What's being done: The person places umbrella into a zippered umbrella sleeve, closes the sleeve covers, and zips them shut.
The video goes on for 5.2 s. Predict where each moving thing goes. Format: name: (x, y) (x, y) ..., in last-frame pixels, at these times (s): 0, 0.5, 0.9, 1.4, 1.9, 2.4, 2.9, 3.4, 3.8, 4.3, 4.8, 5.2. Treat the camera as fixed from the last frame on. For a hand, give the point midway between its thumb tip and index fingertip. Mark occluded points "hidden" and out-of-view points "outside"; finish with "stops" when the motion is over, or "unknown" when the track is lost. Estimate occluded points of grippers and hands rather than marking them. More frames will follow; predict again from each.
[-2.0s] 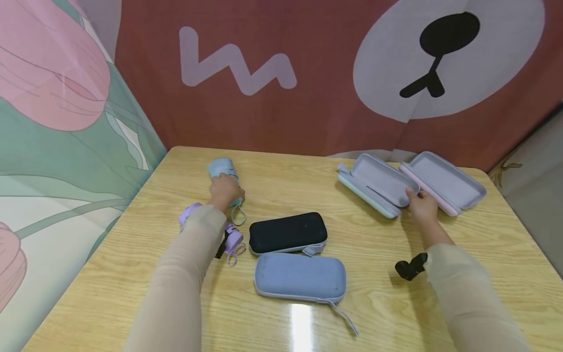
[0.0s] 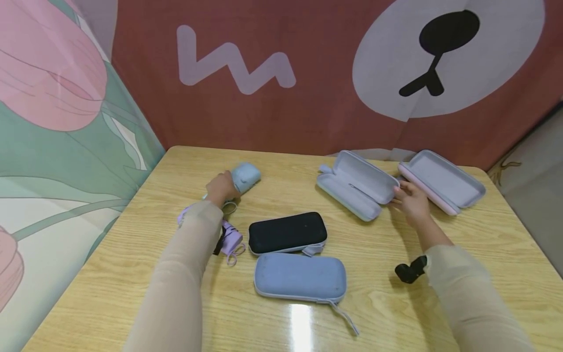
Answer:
light blue folded umbrella: (235, 184) (241, 186) (251, 183) (266, 180) (277, 177) (286, 178) (294, 181) (300, 186) (305, 190) (311, 194) (315, 198) (318, 200)
pale mint-blue zippered umbrella case: (358, 186) (353, 186) (349, 187) (345, 187) (340, 187) (334, 188) (329, 188) (327, 189) (325, 189) stops
left hand: (236, 187) (242, 189) (253, 186) (269, 181) (280, 178) (289, 178) (296, 182) (303, 185) (308, 189) (312, 193) (316, 196) (320, 198)
right hand: (399, 184) (393, 182) (392, 181) (387, 182) (379, 181) (373, 181) (368, 179) (365, 178) (364, 176) (361, 176) stops

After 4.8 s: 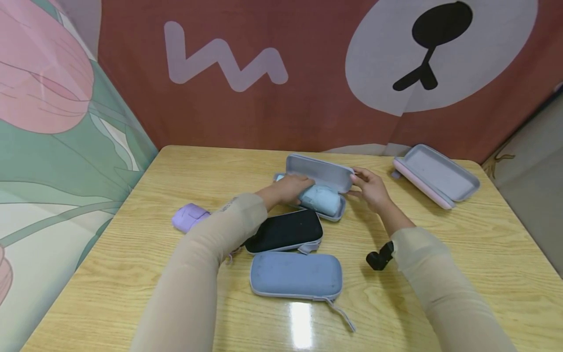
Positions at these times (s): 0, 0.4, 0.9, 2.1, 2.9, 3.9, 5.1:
left hand: (311, 194) (315, 196) (316, 196) (293, 190) (262, 187) (282, 180) (282, 181)

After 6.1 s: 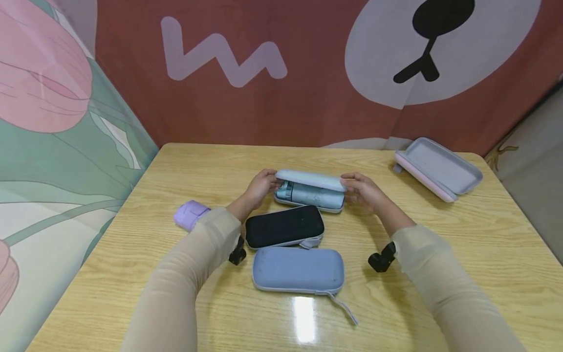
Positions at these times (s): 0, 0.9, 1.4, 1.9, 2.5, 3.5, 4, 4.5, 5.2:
left hand: (279, 174) (280, 175) (281, 178) (280, 176) (279, 177) (282, 181) (294, 182) (299, 187) (298, 189)
right hand: (344, 177) (343, 183) (341, 188) (338, 188) (335, 187) (333, 183) (333, 187) (328, 177) (319, 175)

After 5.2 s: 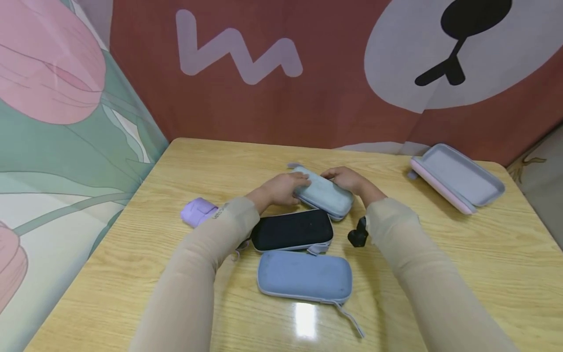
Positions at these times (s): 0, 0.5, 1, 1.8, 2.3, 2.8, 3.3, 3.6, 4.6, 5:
pale mint-blue zippered umbrella case: (321, 193) (323, 192) (323, 192) (324, 192) (324, 191) (315, 188) (311, 184) stops
left hand: (308, 191) (310, 190) (312, 192) (316, 189) (320, 189) (313, 185) (311, 184) (311, 184) (305, 192) (306, 192)
right hand: (330, 178) (328, 179) (335, 182) (346, 187) (345, 188) (353, 192) (350, 196) (349, 195) (344, 187) (328, 195)

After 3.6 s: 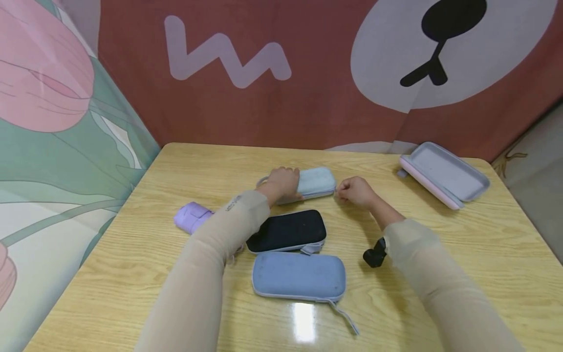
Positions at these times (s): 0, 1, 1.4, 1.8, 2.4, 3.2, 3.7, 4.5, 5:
left hand: (303, 185) (298, 193) (298, 193) (296, 195) (304, 193) (311, 191) (314, 191) (318, 193) (310, 189)
right hand: (341, 195) (335, 187) (320, 195) (323, 189) (322, 182) (327, 195) (329, 201) (341, 203) (344, 200)

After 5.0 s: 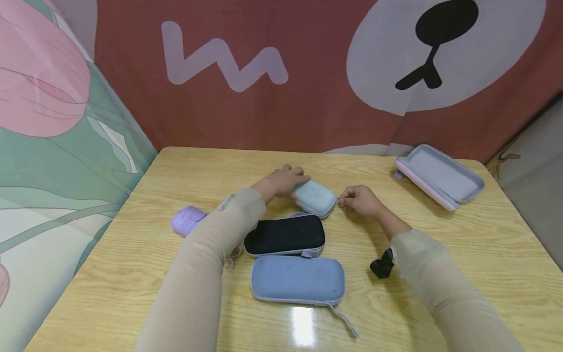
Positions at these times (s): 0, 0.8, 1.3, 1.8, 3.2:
pale mint-blue zippered umbrella case: (306, 193) (308, 196) (309, 199) (306, 197) (278, 185)
left hand: (308, 191) (305, 193) (307, 195) (306, 195) (279, 184)
right hand: (342, 202) (345, 207) (343, 218) (335, 221) (401, 180)

